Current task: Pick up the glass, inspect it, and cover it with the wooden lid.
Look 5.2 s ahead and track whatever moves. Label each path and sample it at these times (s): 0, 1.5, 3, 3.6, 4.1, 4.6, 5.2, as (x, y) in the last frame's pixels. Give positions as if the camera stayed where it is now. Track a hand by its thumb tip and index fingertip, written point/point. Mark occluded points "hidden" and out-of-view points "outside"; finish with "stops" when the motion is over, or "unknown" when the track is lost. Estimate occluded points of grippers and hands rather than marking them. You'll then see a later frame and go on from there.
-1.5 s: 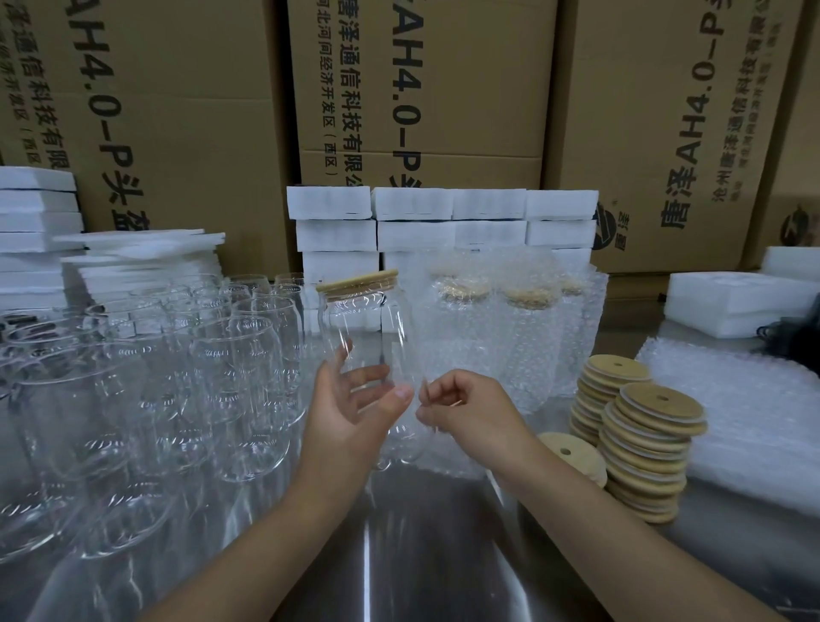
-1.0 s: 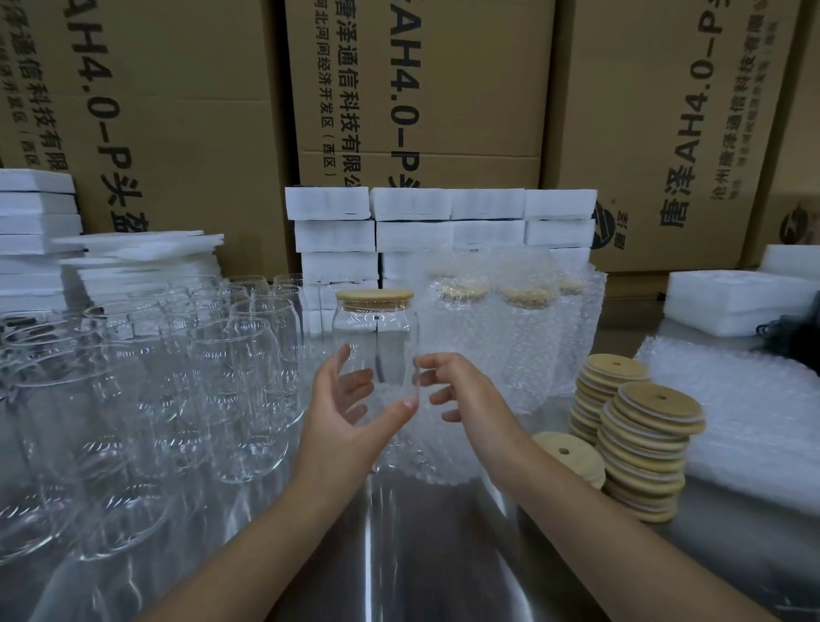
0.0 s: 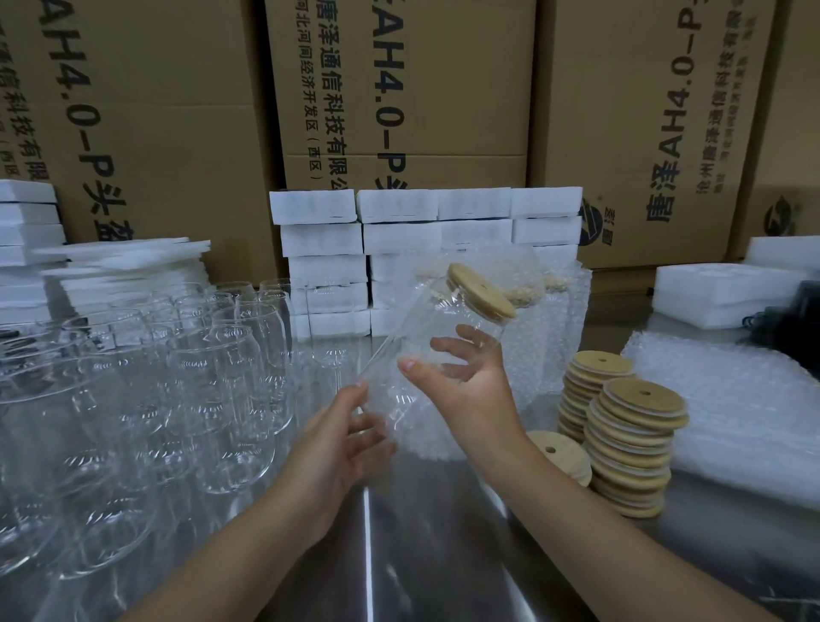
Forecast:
clear glass with wooden lid: (436, 359) (350, 405) (483, 363) stops
bubble wrap bag: (420, 421) (358, 444) (473, 359) (480, 363) stops
clear glass: (224, 410) (224, 410) (224, 410) (224, 410) (218, 410) (344, 379) (365, 379)
left hand: (369, 387)/(378, 393) (364, 391)/(267, 319) (418, 440)/(377, 371) (429, 458)/(413, 406) unknown
right hand: (394, 361)/(447, 328) (352, 480)/(367, 351) (454, 356)/(499, 285) (418, 366)/(420, 313) (210, 403)/(209, 330) (323, 404)/(366, 404) (332, 377)/(386, 327)

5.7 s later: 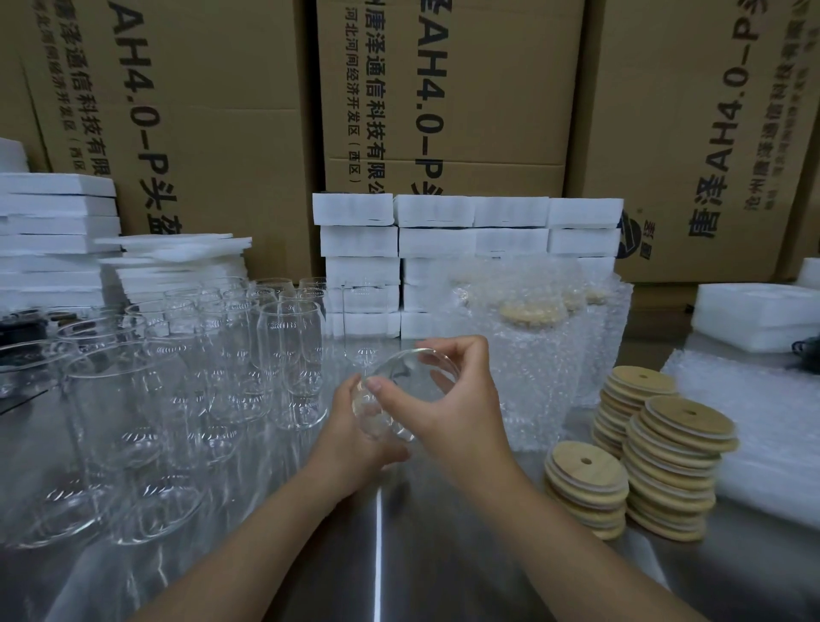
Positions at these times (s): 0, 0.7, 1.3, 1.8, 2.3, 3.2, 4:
clear glass: (404, 394) (414, 389) (392, 376) (394, 378) (399, 381) (395, 392) (389, 387)
left hand: (401, 453)/(367, 402) (437, 455)/(375, 360) (425, 443)/(382, 380) (422, 431)/(368, 366) (415, 423)/(369, 351) (386, 366)/(420, 416) (374, 364)/(425, 441)
right hand: (363, 387)/(422, 348) (461, 337)/(461, 335) (426, 367)/(417, 336) (381, 394)/(405, 326) (376, 385)/(415, 333) (433, 357)/(404, 367) (352, 421)/(376, 348)

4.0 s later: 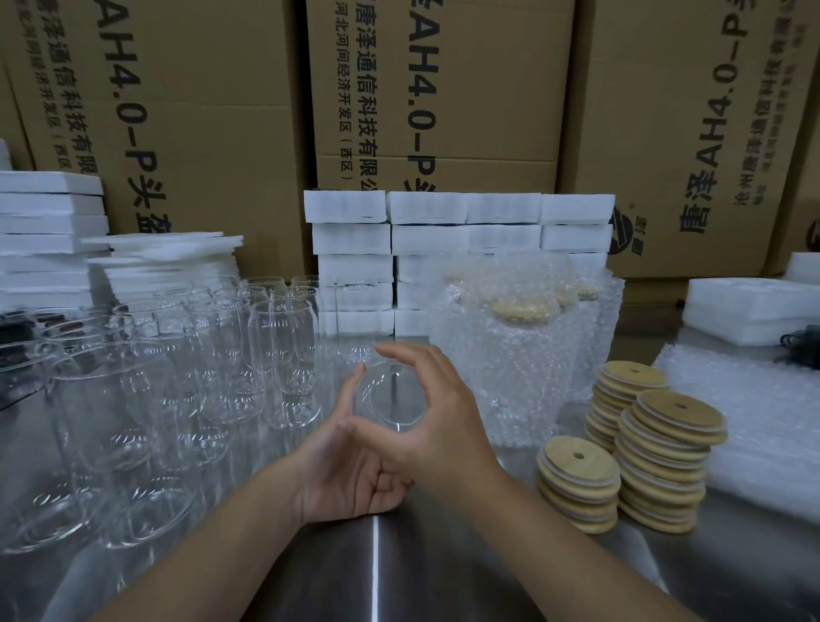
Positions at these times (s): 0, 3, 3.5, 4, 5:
clear glass: (382, 385) (379, 375) (388, 394) (400, 400) (400, 400)
right hand: (344, 420)/(368, 346) (397, 362)/(403, 317) (385, 363)/(407, 307) (410, 348)/(418, 322) (408, 348)/(423, 305)

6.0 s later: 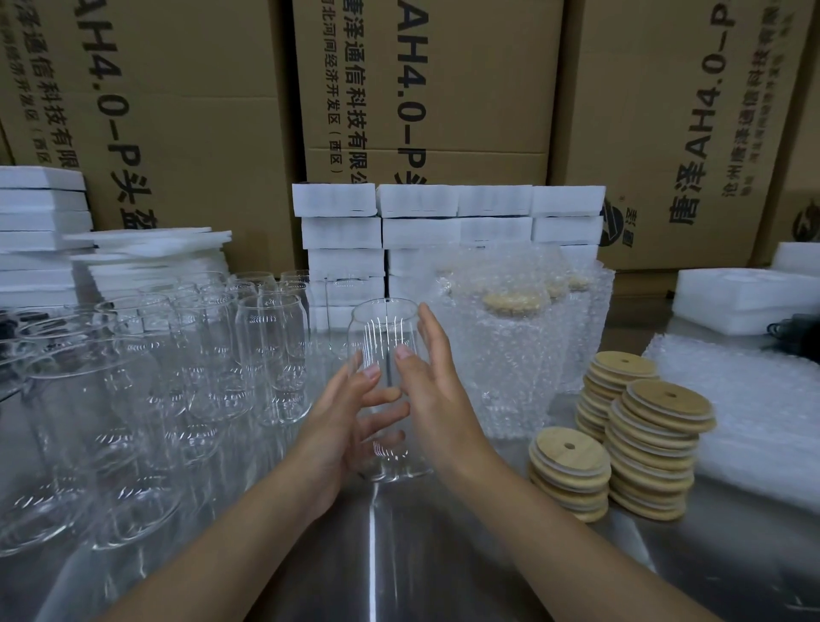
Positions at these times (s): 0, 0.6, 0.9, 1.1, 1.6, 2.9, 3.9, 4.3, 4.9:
clear glass: (388, 389) (391, 391) (389, 398) (388, 392) (390, 394) (385, 399) (419, 425) stops
round wooden lid: (570, 448) (570, 448) (570, 448) (570, 448) (570, 448) hidden (450, 320) (431, 330) (432, 330)
left hand: (373, 366)/(383, 365) (378, 360)/(399, 374) (384, 383)/(405, 375) (384, 376)/(401, 370) (370, 361)/(405, 381) (401, 381)/(392, 368) (427, 416)/(419, 372) stops
right hand: (394, 345)/(414, 298) (391, 346)/(418, 294) (389, 352)/(417, 303) (385, 351)/(414, 298) (379, 354)/(406, 299) (502, 473)/(495, 422) (438, 303)/(474, 328) (429, 318)/(411, 318) (430, 324)/(405, 325)

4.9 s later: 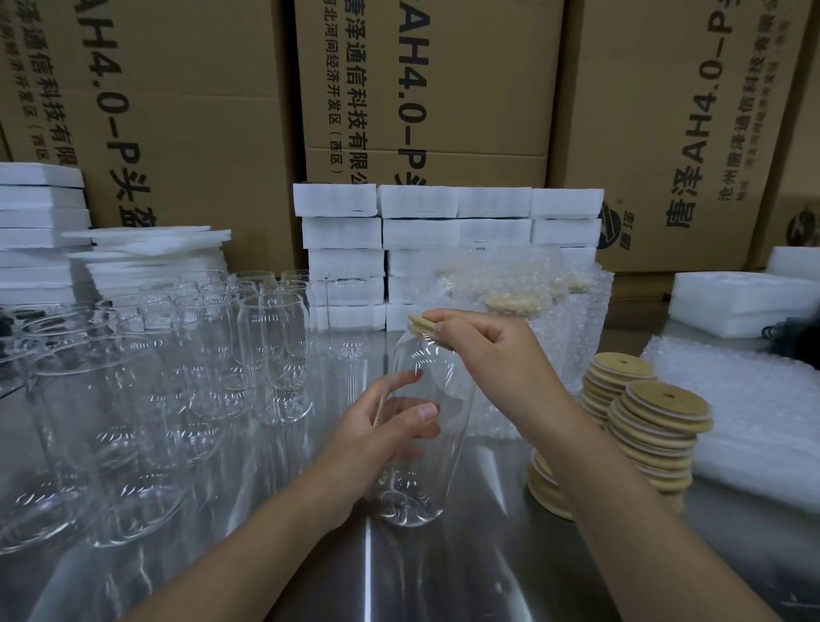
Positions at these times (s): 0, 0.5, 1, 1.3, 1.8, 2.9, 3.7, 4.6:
clear glass: (422, 430) (418, 428) (418, 427) (420, 427) (419, 427) (342, 369) (361, 376) (430, 422)
round wooden lid: (438, 330) (439, 332) (442, 333) (443, 333) (439, 331) (320, 283) (344, 283) (433, 311)
bubble wrap bag: (741, 407) (741, 407) (741, 407) (767, 408) (633, 279) (401, 414) (404, 422) (394, 412)
left hand: (431, 416)/(426, 374) (428, 411)/(422, 374) (423, 412)/(418, 370) (425, 411)/(418, 371) (424, 408)/(417, 370) (361, 353)/(314, 321) (377, 366)/(341, 323) (432, 401)/(426, 359)
right hand: (435, 324)/(409, 324) (425, 324)/(411, 339) (659, 289)/(630, 275) (690, 383)/(699, 403) (582, 220)/(585, 228) (410, 499)/(401, 451) (417, 418)/(411, 428) (440, 412)/(430, 401)

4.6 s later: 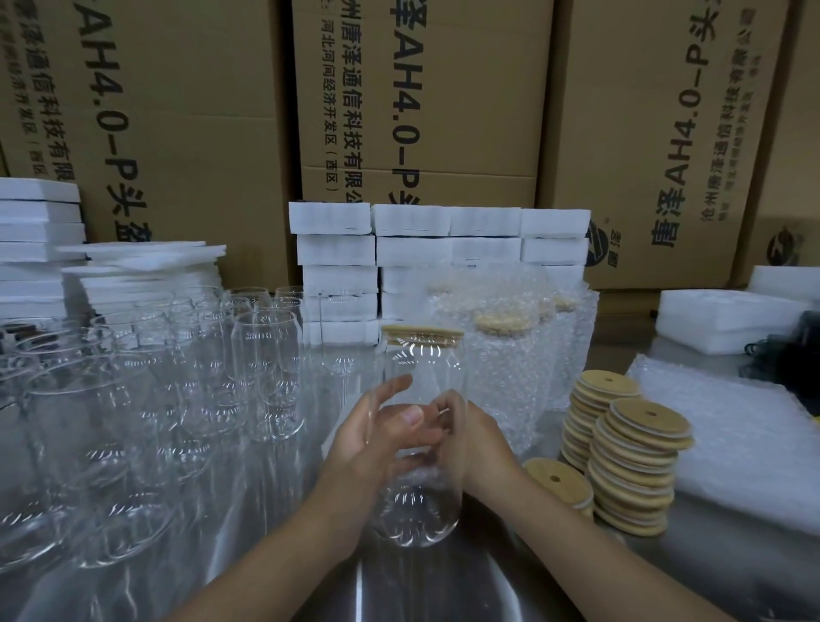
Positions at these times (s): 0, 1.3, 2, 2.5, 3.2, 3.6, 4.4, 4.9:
clear glass: (419, 440) (402, 418) (444, 371) (449, 370) (459, 366) (448, 379) (353, 407) (419, 409)
round wooden lid: (422, 333) (403, 326) (496, 308) (502, 305) (484, 301) (492, 303) (314, 335) (428, 332)
bubble wrap bag: (384, 430) (415, 457) (413, 406) (409, 408) (410, 410) (421, 417) (363, 404) (413, 409)
left hand: (420, 420)/(416, 378) (396, 389)/(373, 353) (361, 382)/(388, 409) (381, 410)/(387, 421) (362, 384)/(377, 408) (461, 481)/(406, 343) (366, 378)/(286, 321) (373, 368)/(369, 351)
right hand: (430, 429)/(420, 418) (383, 443)/(401, 373) (410, 394)/(448, 350) (411, 389)/(460, 344) (413, 395)/(471, 348) (419, 393)/(461, 350) (353, 499)/(386, 382) (379, 432)/(456, 343)

